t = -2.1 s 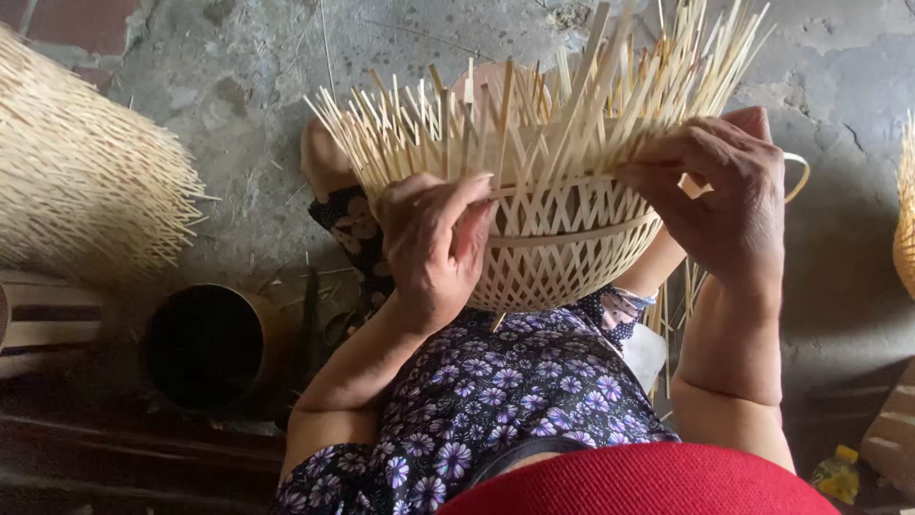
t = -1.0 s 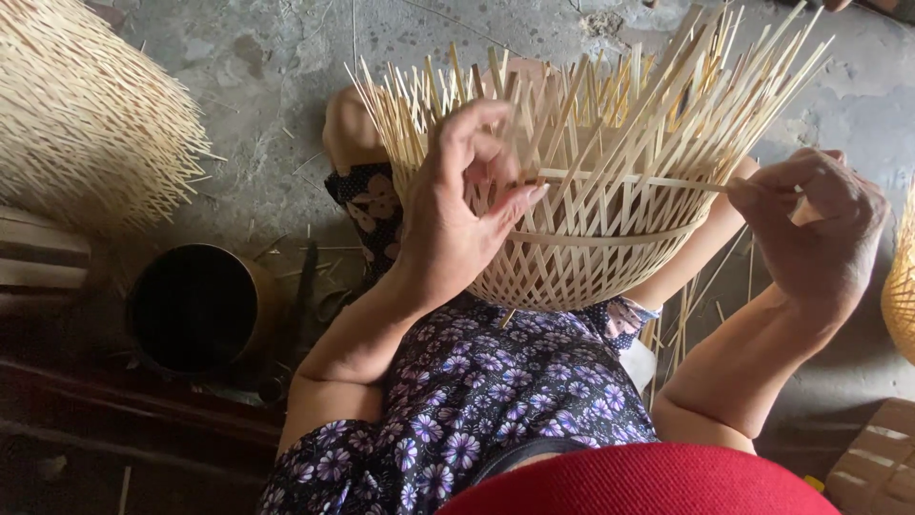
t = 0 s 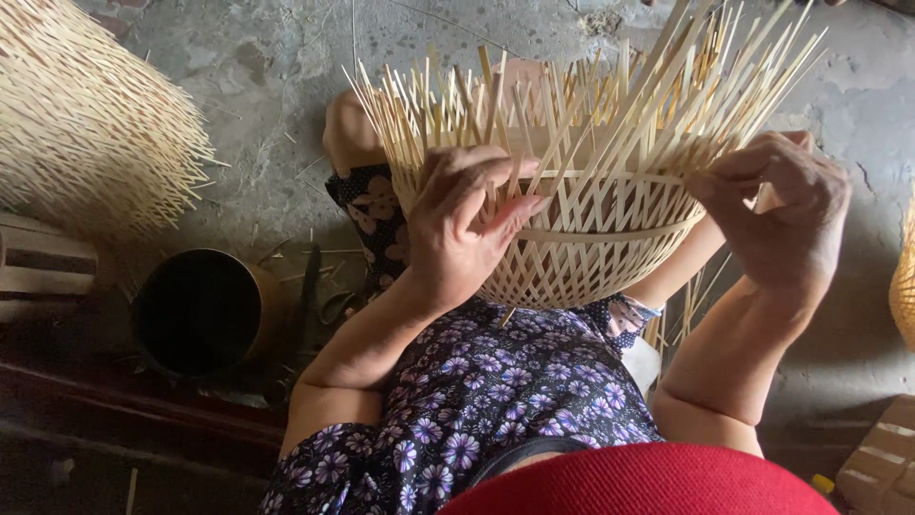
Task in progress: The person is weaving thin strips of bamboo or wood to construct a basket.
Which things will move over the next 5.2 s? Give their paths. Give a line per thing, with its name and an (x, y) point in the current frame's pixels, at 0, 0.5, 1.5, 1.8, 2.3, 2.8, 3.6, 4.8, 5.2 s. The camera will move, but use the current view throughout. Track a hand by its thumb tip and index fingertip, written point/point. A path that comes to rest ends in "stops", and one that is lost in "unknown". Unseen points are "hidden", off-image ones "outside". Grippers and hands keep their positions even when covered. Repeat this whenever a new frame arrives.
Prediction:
partly woven bamboo basket: (565, 190) (565, 191) (605, 194) (595, 192) (580, 184) (578, 191) (588, 185) (586, 187) (602, 188)
long thin bamboo strip: (683, 180) (651, 180) (912, 185) outside (903, 231) (874, 153) (875, 134) (883, 135) (907, 140)
left hand: (543, 202)/(519, 168) (528, 210)/(507, 198) (574, 200)/(633, 173) (571, 202)/(628, 175) (572, 197)/(631, 186) (568, 197)/(625, 172) (568, 194)/(632, 181) (583, 213)/(638, 182) (588, 206)/(585, 169)
right hand: (691, 176)/(715, 187) (667, 173)/(696, 178) (669, 156)/(700, 121) (658, 150)/(688, 137) (738, 163)/(761, 155) (714, 161)/(724, 149) (669, 142)/(693, 117) (673, 152)/(683, 141) (659, 158)/(659, 134)

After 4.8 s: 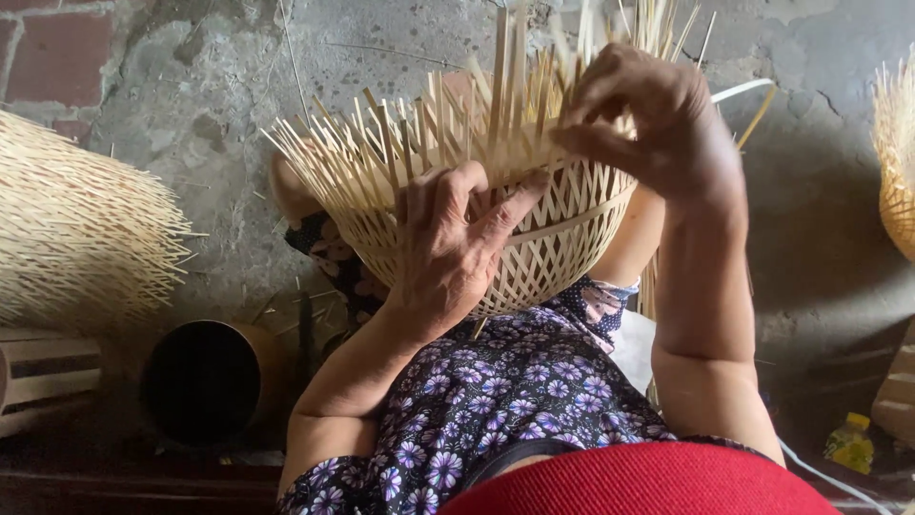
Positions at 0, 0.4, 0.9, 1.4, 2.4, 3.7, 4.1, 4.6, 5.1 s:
partly woven bamboo basket: (497, 193) (506, 193) (505, 197) (495, 197) (492, 198) (466, 199) (476, 204) (494, 184) (483, 204)
long thin bamboo strip: (746, 86) (761, 87) (765, 107) (740, 105) (706, 106) (678, 121) (698, 117) (735, 96) (674, 163)
left hand: (510, 216)/(541, 178) (509, 209)/(486, 178) (505, 201)/(485, 177) (519, 198)/(465, 137) (475, 197)/(458, 179) (477, 219)/(417, 189) (482, 218)/(438, 192) (351, 217)/(316, 198) (316, 225)/(342, 191)
right hand: (562, 145)/(569, 132) (539, 156)/(538, 133) (510, 159)/(525, 114) (511, 167)/(518, 141) (488, 171)/(496, 140) (456, 175)/(473, 150) (457, 168)/(458, 96) (704, 134)/(688, 120) (673, 154)/(661, 114)

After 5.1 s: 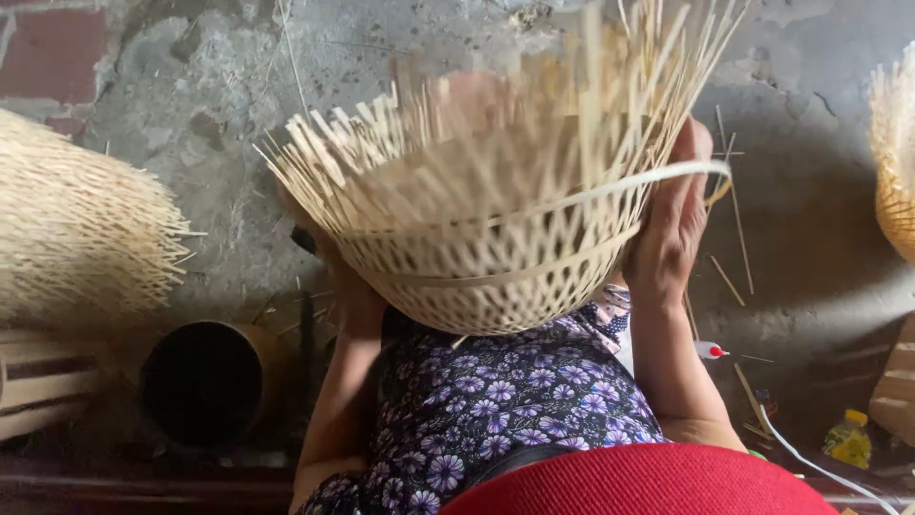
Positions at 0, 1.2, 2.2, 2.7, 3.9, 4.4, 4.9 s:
partly woven bamboo basket: (486, 207) (503, 208) (511, 203) (518, 196) (509, 184) (506, 191) (501, 191)
long thin bamboo strip: (686, 169) (756, 250) (733, 175) (718, 148) (785, 210) (792, 251) (724, 282)
left hand: (316, 227)/(342, 190) (521, 208)/(510, 196) (522, 203)/(506, 190) (523, 203)/(518, 181) (528, 219)/(547, 209) (534, 217)/(565, 204) (523, 214)/(560, 191)
right hand: (686, 161)/(674, 117) (523, 184)/(551, 172) (587, 173)/(606, 154) (684, 179)/(691, 191) (554, 150)/(588, 110) (610, 173)/(638, 164) (648, 261)/(651, 235)

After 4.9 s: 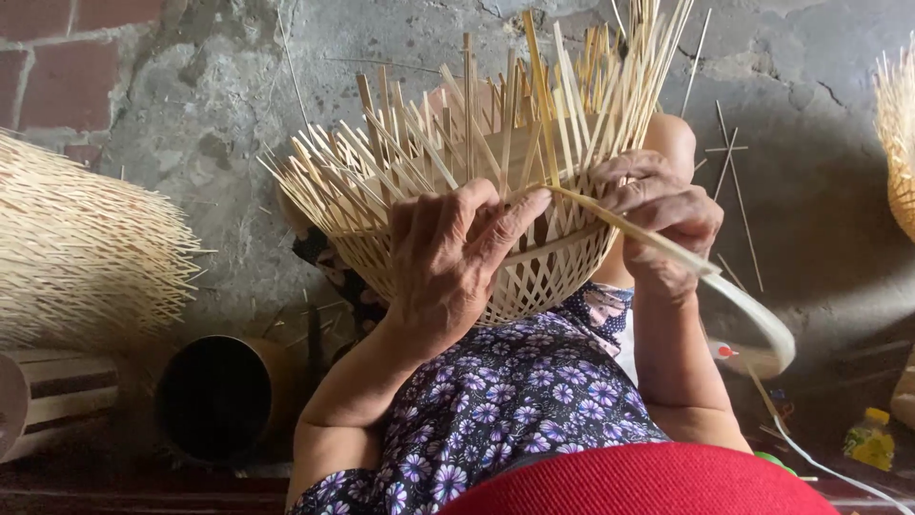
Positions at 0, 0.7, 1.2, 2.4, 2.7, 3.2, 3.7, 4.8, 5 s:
long thin bamboo strip: (708, 272) (751, 111) (580, 159) (792, 122) (824, 150) (804, 169) (870, 204) (598, 151) (650, 130)
left hand: (508, 215)/(538, 190) (500, 200)/(532, 181) (511, 215)/(545, 202) (520, 211)/(551, 189) (502, 211)/(542, 178) (507, 213)/(545, 184) (504, 207)/(545, 179) (528, 212)/(540, 169) (520, 213)/(538, 173)
right hand: (632, 254)/(634, 229) (605, 153)/(612, 141) (585, 149)/(606, 149) (602, 146)/(614, 111) (581, 140)/(603, 116) (650, 162)/(668, 134) (659, 144)/(677, 125) (614, 141)/(635, 148) (611, 146)/(642, 130)

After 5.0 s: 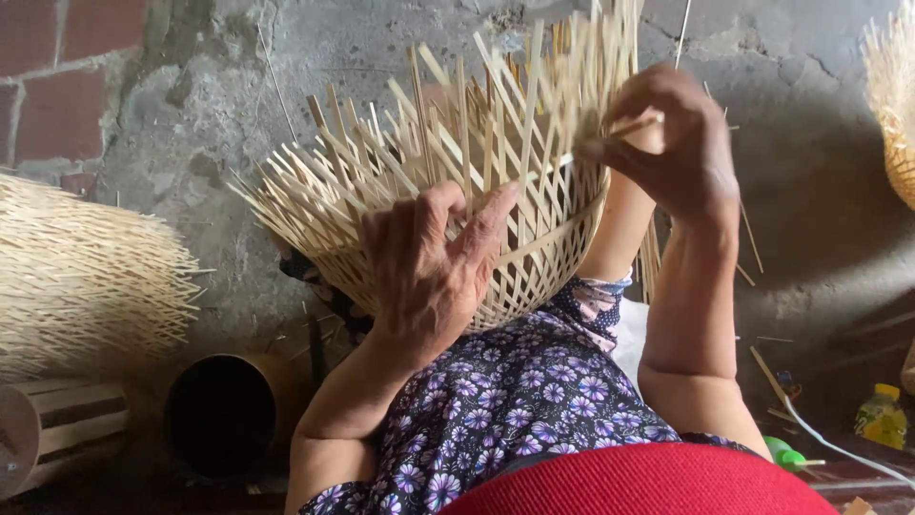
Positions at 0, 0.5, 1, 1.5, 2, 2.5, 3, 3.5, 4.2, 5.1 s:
partly woven bamboo basket: (460, 193) (459, 200) (455, 204) (444, 212) (445, 214) (451, 214) (451, 208) (454, 210) (451, 213) (442, 222)
long thin bamboo strip: (615, 132) hidden hidden hidden hidden hidden (644, 124) (661, 122) (641, 118) (627, 136)
left hand: (496, 220)/(505, 182) (493, 225)/(500, 191) (488, 218)/(501, 187) (502, 229)/(503, 193) (497, 229)/(505, 198) (492, 242)/(491, 204) (492, 234)/(483, 200) (494, 252)/(494, 223) (505, 259)/(491, 232) (498, 252)/(490, 242)
right hand: (583, 148)/(612, 131) (540, 138)/(545, 138) (529, 141)/(514, 127) (543, 165)/(551, 160) (507, 180)/(510, 157) (505, 178)/(524, 157) (480, 185)/(463, 134) (471, 181)/(485, 146) (453, 194)/(470, 172) (451, 206)/(399, 167)

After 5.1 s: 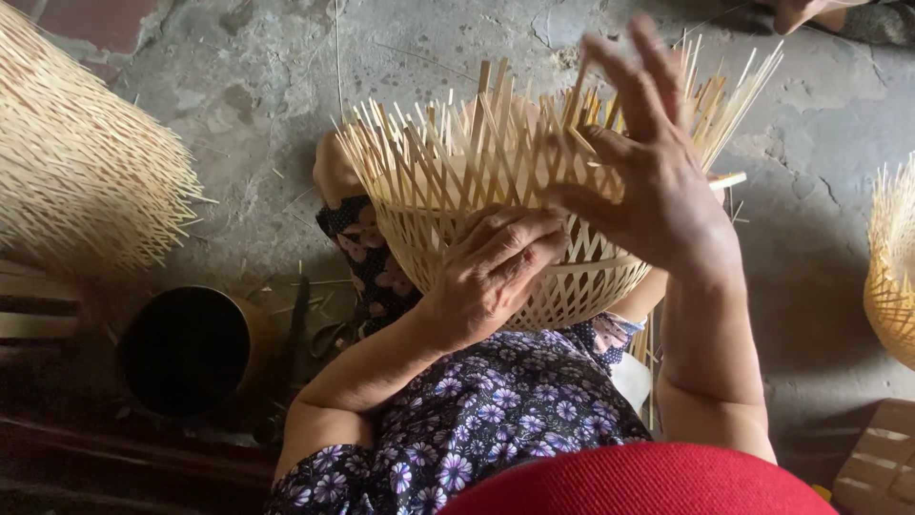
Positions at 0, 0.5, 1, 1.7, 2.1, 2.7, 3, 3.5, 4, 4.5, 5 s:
partly woven bamboo basket: (526, 207) (531, 208) (540, 209) (531, 217) (551, 212) (547, 213) (540, 215) stops
long thin bamboo strip: (726, 180) (704, 180) (723, 179) (741, 193) (814, 191) (807, 220) (786, 293) (793, 296) (819, 233) (764, 301) (707, 191)
left hand: (556, 254)/(560, 241) (360, 210)/(337, 183) (401, 225)/(358, 166) (391, 220)/(362, 194) (543, 228)/(536, 188) (561, 233)/(555, 213) (557, 228)/(552, 216) (559, 234)/(548, 216) (571, 238)/(540, 225) (562, 227)/(546, 216) (546, 225)/(539, 208)
right hand: (539, 196)/(533, 139) (725, 206)/(717, 189) (738, 200)/(725, 159) (741, 222)/(726, 172) (735, 190)/(714, 191) (586, 211)/(633, 150) (570, 220)/(604, 189) (543, 214)/(589, 179) (626, 219)/(648, 192) (665, 282)/(672, 266) (673, 208)/(695, 171)

